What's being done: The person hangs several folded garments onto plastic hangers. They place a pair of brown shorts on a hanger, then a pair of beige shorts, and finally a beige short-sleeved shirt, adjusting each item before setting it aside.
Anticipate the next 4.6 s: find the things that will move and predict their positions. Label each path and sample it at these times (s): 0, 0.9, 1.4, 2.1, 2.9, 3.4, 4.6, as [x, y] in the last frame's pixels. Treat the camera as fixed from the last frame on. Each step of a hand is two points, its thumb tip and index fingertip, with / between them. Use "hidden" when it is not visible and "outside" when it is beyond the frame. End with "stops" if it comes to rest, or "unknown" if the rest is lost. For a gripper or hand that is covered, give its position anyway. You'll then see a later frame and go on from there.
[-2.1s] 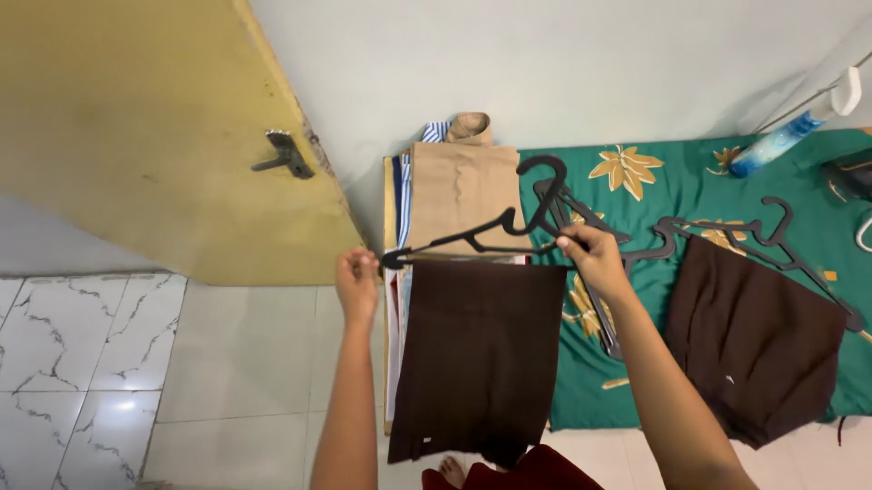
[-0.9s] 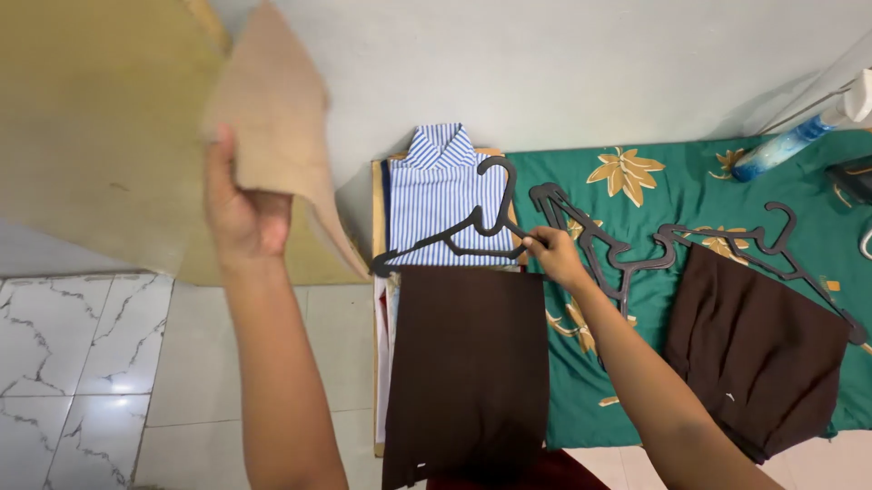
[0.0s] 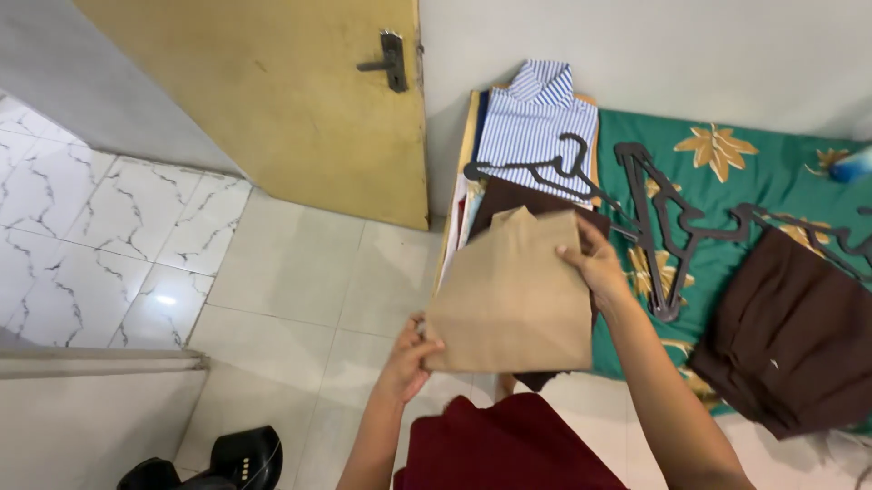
black plastic hanger: [559, 174] [559, 174] [559, 174] [559, 174] [559, 174] [557, 185] [345, 290]
dark brown folded shorts: [525, 204] [525, 204] [525, 204] [525, 204] [525, 204] [529, 287] outside
beige short-sleeved shirt: [515, 297] [507, 340] [359, 335] [344, 375] [448, 324] [360, 331] [290, 430]
left hand: [441, 343]/[435, 311] [444, 320]/[457, 291] [314, 312]/[305, 304] [321, 336]/[272, 291] [391, 283]/[378, 316] [245, 265]/[281, 270] [213, 341]/[245, 359]
right hand: [561, 249]/[567, 221] [571, 300]/[571, 271] [428, 308]/[418, 282] [412, 324]/[394, 309] [546, 209]/[535, 219] [595, 214]/[608, 200] [440, 256]/[442, 245]

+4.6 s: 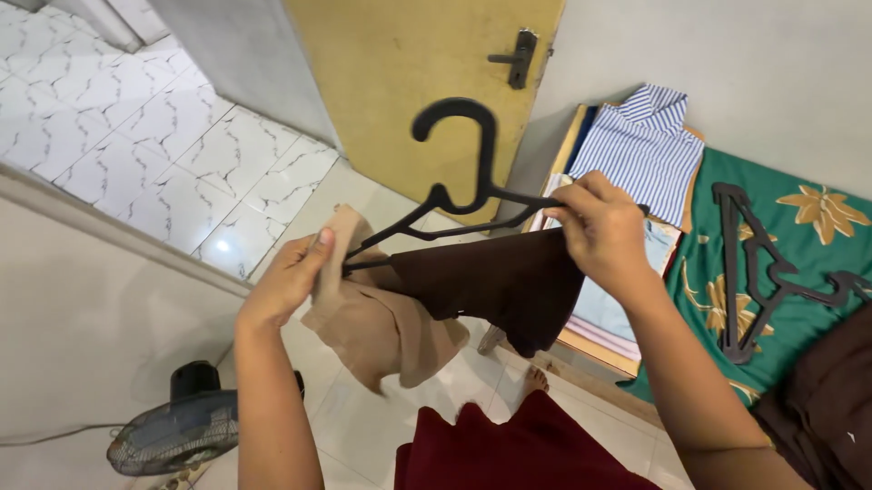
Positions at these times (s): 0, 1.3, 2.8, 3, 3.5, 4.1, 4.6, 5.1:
black plastic hanger: [463, 211] [387, 307] [325, 269] [294, 264] [321, 249] [327, 257] [369, 250] [464, 181]
dark brown folded shorts: [497, 283] [416, 376] [363, 330] [365, 309] [370, 314] [349, 284] [370, 307] [414, 312]
beige short-sleeved shirt: [379, 320] [376, 322] [345, 282] [342, 274] [343, 274] [360, 294] [413, 297] [453, 277]
left hand: [327, 234]/[339, 264] [387, 270]/[375, 264] [328, 248]/[311, 248] [287, 241]/[272, 239] [318, 235]/[307, 237] [328, 241]/[318, 239] [306, 253]/[297, 244] [359, 218]/[359, 227]
right hand: [550, 208]/[556, 198] [455, 303]/[450, 302] [440, 287]/[451, 284] [455, 275]/[467, 264] [440, 317]/[479, 310] [454, 260]/[455, 248] [492, 280]/[505, 274] [539, 282]/[554, 295]

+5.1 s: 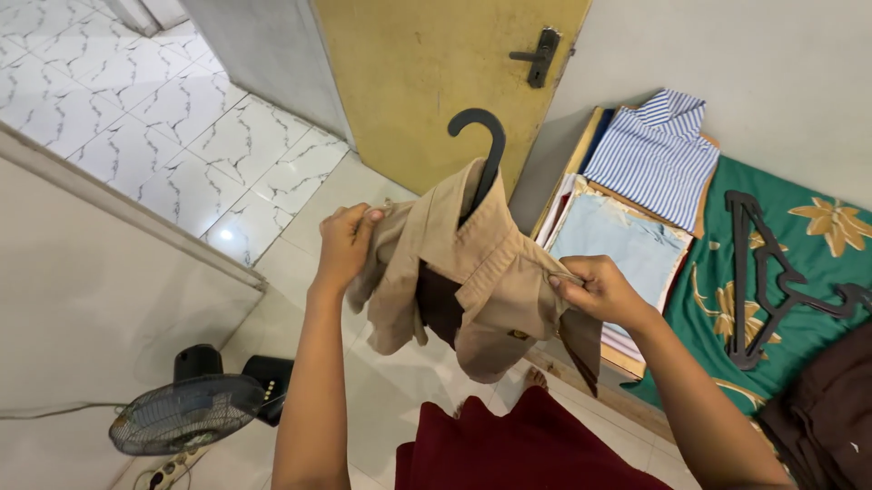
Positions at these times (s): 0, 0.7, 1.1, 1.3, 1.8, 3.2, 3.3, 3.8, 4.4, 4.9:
black plastic hanger: [486, 177] [580, 182] [589, 231] [583, 245] [779, 330] outside stops
dark brown folded shorts: [439, 302] [487, 295] [526, 325] [531, 334] [652, 404] outside stops
beige short-sleeved shirt: [470, 272] [497, 258] [523, 282] [537, 295] [661, 368] outside stops
bunch of black hangers: [766, 279] [766, 279] [766, 279] [766, 279] [766, 279] [766, 279] [766, 279] [766, 279] [755, 256] [763, 207]
left hand: [378, 210]/[376, 220] [371, 208]/[373, 206] [405, 225]/[393, 203] [467, 241]/[462, 221] [604, 296]/[578, 288] [744, 303]/[742, 291] [723, 315]/[719, 302] [634, 317]/[629, 304] [569, 278]/[573, 264] [555, 285]/[550, 257]
right hand: [554, 282]/[568, 295] [611, 284]/[634, 296] [653, 305]/[678, 314] [651, 322]/[678, 327] [789, 452]/[810, 471] outside outside [700, 353]/[718, 347] [712, 354]/[722, 364] [731, 295]/[721, 290]

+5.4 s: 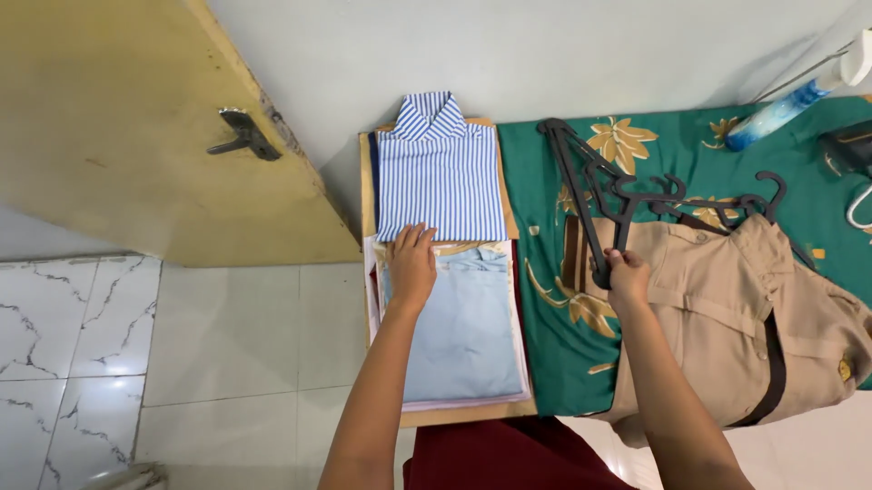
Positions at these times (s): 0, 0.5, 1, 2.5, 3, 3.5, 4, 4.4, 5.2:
beige short-sleeved shirt: [729, 320] [729, 320] [729, 320] [729, 320] [729, 320] [729, 320] [729, 320] [729, 320] [688, 341]
blue and white striped shirt: [439, 177] [439, 180] [442, 204] [462, 373] [462, 373] [462, 373] hidden hidden hidden
tan shirt with dark-striped cuffs: [507, 204] [507, 204] [507, 204] [424, 142] [446, 278] [447, 290] [443, 316] [458, 306] [458, 306]
left hand: [431, 249]/[433, 229] [419, 241]/[432, 223] [418, 251]/[434, 235] [480, 324]/[453, 282] [373, 284]/[416, 276] [413, 300]/[407, 280] [402, 321]/[383, 293] [470, 294]/[467, 258] [634, 284]/[635, 259]
right hand: [614, 249]/[607, 250] [562, 243]/[553, 244] [507, 202]/[491, 208] [477, 133]/[477, 131] [512, 326]/[498, 319] [512, 338]/[498, 326] [492, 375]/[491, 360] [609, 311]/[610, 305] [773, 295]/[781, 281]

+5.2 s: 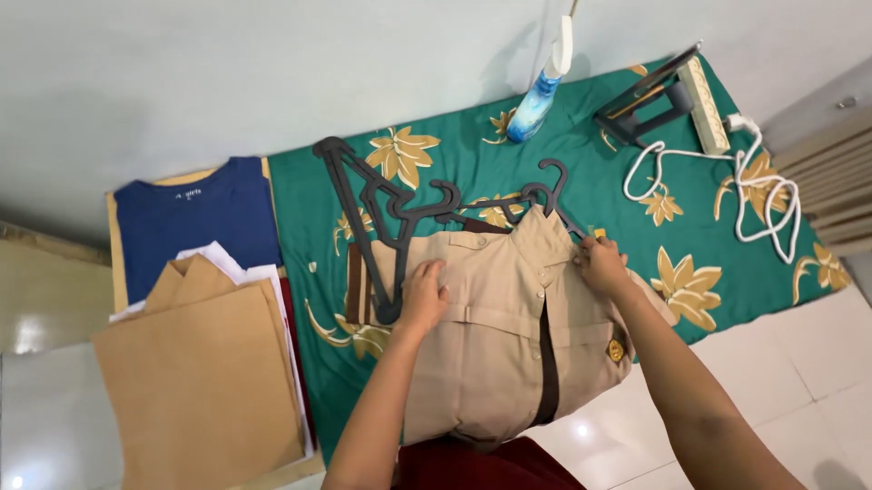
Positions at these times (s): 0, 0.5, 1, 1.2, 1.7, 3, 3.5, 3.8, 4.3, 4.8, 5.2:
black plastic hanger: [538, 195] [622, 236] [415, 456] [397, 449] [416, 415] hidden hidden hidden hidden [370, 442] [370, 442]
beige short-sleeved shirt: [511, 327] [513, 330] [440, 467] [389, 480] outside hidden hidden hidden [388, 445] stops
black plastic hanger: [559, 191] [559, 191] [559, 191] [559, 191] [559, 191] [559, 191] [547, 208] [567, 210] [461, 205] [387, 195] [386, 195]
dark brown pleated shorts: hidden [523, 260] [523, 260] [523, 260] [523, 260] [523, 260] [533, 301] [552, 318] [446, 319] [381, 275] [375, 265]
left hand: [445, 288]/[442, 263] [419, 301]/[390, 255] outside outside outside/[321, 479] [451, 341]/[435, 316] [493, 337]/[489, 310] [497, 366]/[501, 325] [338, 389]/[329, 371] [199, 346]/[166, 334] [205, 330]/[187, 314]
right hand: [579, 262]/[583, 247] [643, 272]/[641, 264] [491, 429]/[485, 420] [453, 460]/[442, 450] [453, 454]/[450, 445] [574, 244]/[594, 223] [581, 239]/[599, 234] [623, 232]/[634, 236] [540, 225]/[556, 232] [484, 237]/[488, 251] [486, 242]/[489, 256]

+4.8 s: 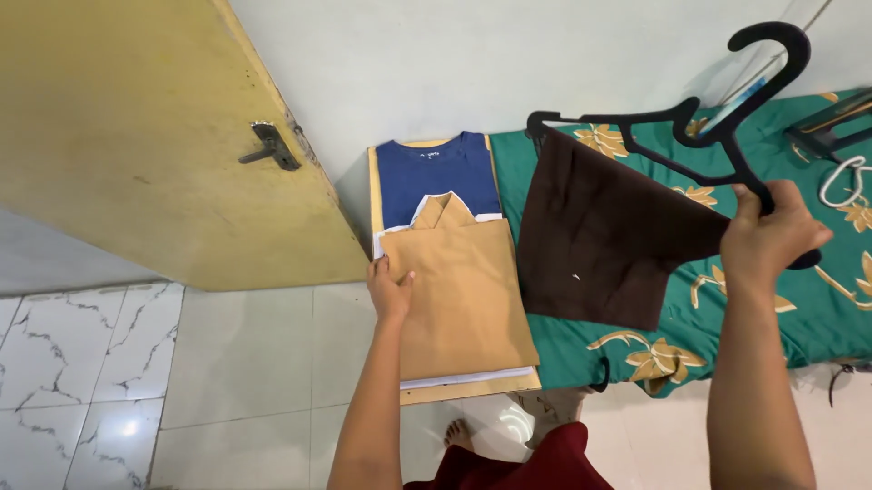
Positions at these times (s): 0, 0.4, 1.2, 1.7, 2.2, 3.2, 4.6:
black plastic hanger: [695, 140] [721, 131] [698, 131] [683, 117] [681, 118] [817, 104] [594, 46]
dark brown pleated shorts: [610, 231] [617, 218] [602, 210] [601, 208] [599, 209] [652, 155] [502, 162]
tan shirt with dark-striped cuffs: [454, 295] [458, 295] [448, 335] [456, 297] [445, 314] [460, 301] [477, 334]
left hand: [411, 276]/[388, 260] [415, 264]/[406, 247] [437, 447]/[461, 451] [462, 307]/[449, 266] [409, 398]/[410, 381] [563, 320]/[564, 302] [437, 238]/[386, 181]
right hand: [745, 202]/[745, 216] [764, 199]/[764, 212] [755, 197]/[755, 208] [762, 187]/[755, 197] [755, 180]/[756, 192] [842, 123]/[848, 116] [688, 39]/[683, 40]

